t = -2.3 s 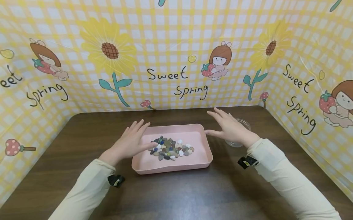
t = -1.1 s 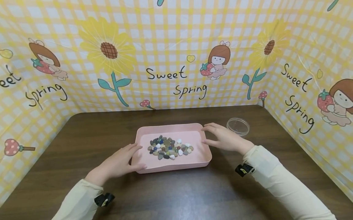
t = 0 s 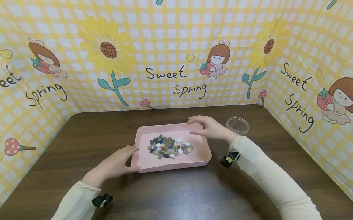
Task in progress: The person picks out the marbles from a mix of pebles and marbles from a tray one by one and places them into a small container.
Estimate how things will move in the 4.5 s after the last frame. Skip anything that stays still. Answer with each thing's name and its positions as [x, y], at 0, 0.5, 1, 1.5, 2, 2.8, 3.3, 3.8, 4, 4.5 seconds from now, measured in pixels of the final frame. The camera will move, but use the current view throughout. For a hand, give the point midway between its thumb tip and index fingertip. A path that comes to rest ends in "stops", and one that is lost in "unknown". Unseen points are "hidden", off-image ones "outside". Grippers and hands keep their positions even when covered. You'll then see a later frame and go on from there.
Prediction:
right hand: [182, 128] [178, 124] [173, 124] [170, 129] [166, 132] [166, 141] [167, 144] stops

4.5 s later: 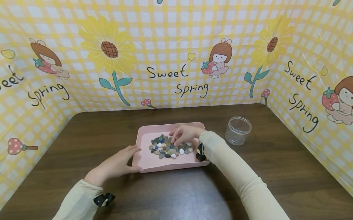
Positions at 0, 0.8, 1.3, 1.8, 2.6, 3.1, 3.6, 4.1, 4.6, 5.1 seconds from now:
dark glass marble: [172, 144] [172, 142] [171, 138] [171, 134] [173, 132] [176, 131] [182, 128] [189, 126] [195, 124] [205, 122]
right hand: [168, 144] [168, 141] [167, 136] [167, 134] [169, 132] [171, 131] [177, 127] [184, 125] [190, 123] [200, 121]

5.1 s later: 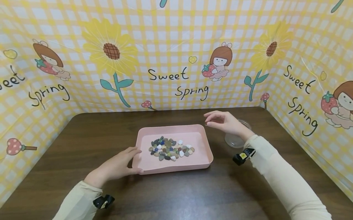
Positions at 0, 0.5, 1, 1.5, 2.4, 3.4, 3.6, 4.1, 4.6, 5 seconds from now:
dark glass marble: [206, 124] [216, 121] [227, 119] [238, 116] [243, 119] [242, 121] [235, 143] stops
right hand: [200, 123] [211, 119] [222, 117] [231, 115] [236, 117] [237, 120] [237, 121] [237, 118] [230, 113] [218, 112]

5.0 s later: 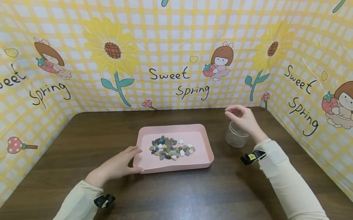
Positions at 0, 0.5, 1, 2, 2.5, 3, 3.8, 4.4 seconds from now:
right hand: [219, 111] [207, 112] [195, 115] [175, 123] [170, 128] [167, 136] [167, 146] [167, 148]

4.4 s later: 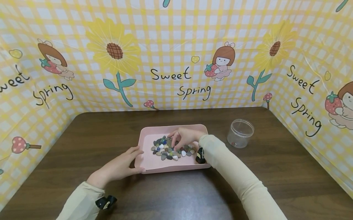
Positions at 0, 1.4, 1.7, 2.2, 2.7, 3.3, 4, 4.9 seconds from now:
blue glass marble: [173, 149] [175, 137] [176, 134] [179, 130] [182, 128] [189, 125] [201, 125] [220, 121]
right hand: [168, 149] [170, 136] [171, 134] [174, 130] [178, 127] [184, 125] [196, 124] [214, 120]

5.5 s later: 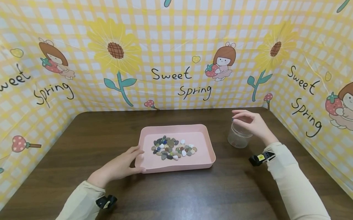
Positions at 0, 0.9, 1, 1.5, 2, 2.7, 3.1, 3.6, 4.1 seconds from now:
blue glass marble: [233, 120] [239, 125] [238, 126] [237, 128] [234, 143] stops
right hand: [227, 120] [233, 124] [232, 125] [231, 127] [230, 125] [214, 123] [203, 124] [190, 125] [179, 127]

